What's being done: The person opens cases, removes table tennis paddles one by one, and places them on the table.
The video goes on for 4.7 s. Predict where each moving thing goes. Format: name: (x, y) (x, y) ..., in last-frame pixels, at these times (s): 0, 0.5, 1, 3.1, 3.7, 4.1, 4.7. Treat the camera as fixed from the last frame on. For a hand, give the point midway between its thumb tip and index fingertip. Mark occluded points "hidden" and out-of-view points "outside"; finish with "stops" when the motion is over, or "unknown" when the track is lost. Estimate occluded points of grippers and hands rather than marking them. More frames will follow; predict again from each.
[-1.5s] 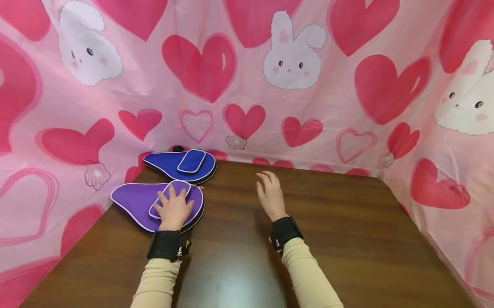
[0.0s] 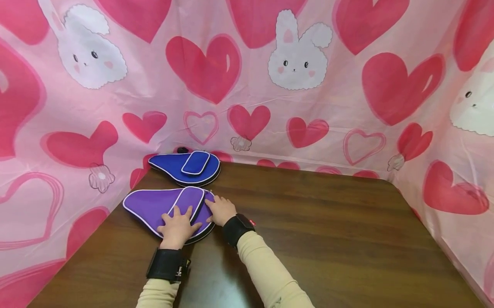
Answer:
purple paddle case: (171, 213) (188, 216) (214, 216) (274, 207) stops
left hand: (191, 217) (205, 222) (231, 223) (265, 217) stops
right hand: (201, 212) (216, 216) (242, 221) (303, 224) (303, 235) (293, 244) (276, 248)

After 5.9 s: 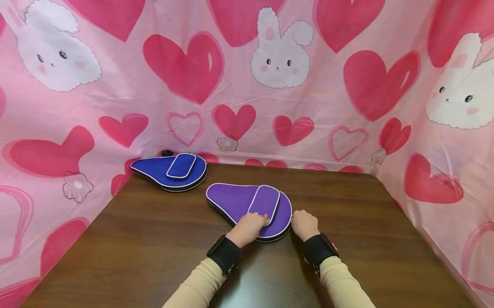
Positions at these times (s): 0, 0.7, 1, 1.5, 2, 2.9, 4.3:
left hand: (263, 224) (264, 223) (259, 212) (257, 211) (259, 214) (261, 212) (255, 226)

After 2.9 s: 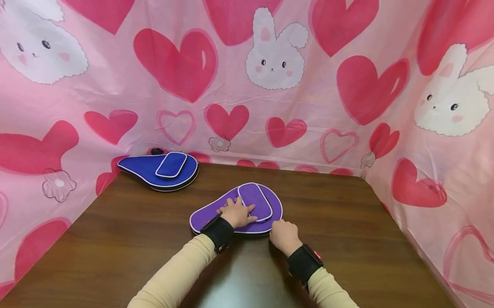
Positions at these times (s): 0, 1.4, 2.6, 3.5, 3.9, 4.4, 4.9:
left hand: (253, 214) (247, 228) (249, 232) (243, 234) (250, 231) stops
right hand: (273, 235) (275, 221) (261, 239) (262, 227) (261, 219) (265, 231) (270, 242)

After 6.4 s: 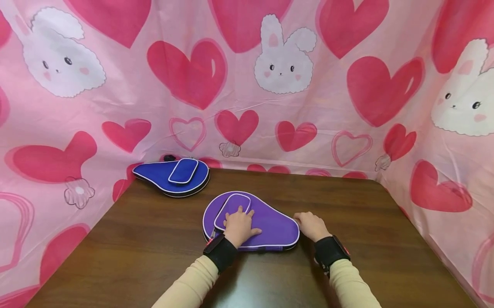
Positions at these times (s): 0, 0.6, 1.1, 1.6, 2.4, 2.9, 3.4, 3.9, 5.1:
purple paddle case: (248, 222) (249, 222) (249, 220) (249, 218) (250, 218) (251, 219) (252, 215) (258, 215) (274, 217)
left hand: (254, 224) (255, 222) (255, 219) (257, 218) (259, 225) (265, 241) (264, 237) (266, 227) (266, 232)
right hand: (291, 224) (296, 225) (302, 233) (295, 243) (287, 231) (245, 210) (248, 208) (261, 207) (276, 215)

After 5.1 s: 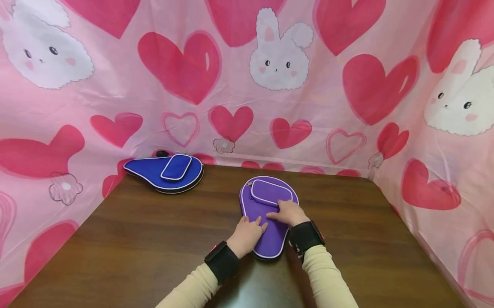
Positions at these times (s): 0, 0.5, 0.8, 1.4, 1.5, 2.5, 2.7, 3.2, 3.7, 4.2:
purple paddle case: (268, 215) (268, 214) (266, 213) (260, 209) (258, 209) (235, 215) (233, 217) (232, 221) stops
left hand: (259, 230) (272, 256) (272, 248) (266, 237) (257, 224) (183, 192) (177, 199) (174, 209) (202, 206) (240, 249)
right hand: (270, 212) (292, 208) (289, 211) (274, 191) (267, 190) (211, 251) (207, 255) (205, 261) (220, 236) (259, 218)

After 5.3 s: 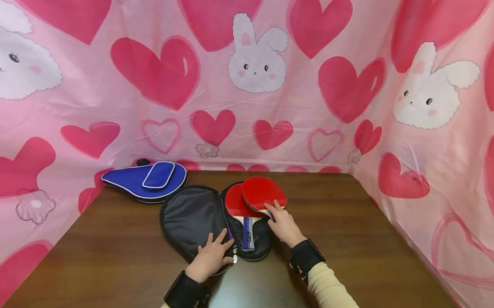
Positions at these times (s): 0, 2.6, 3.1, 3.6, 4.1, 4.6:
red table tennis paddle: (267, 203) (340, 196) stops
red table tennis paddle: (245, 211) (245, 211) (245, 211) (248, 210) (251, 209) (260, 201)
right hand: (264, 213) (343, 207) (268, 198) (231, 222) (238, 221) (257, 212)

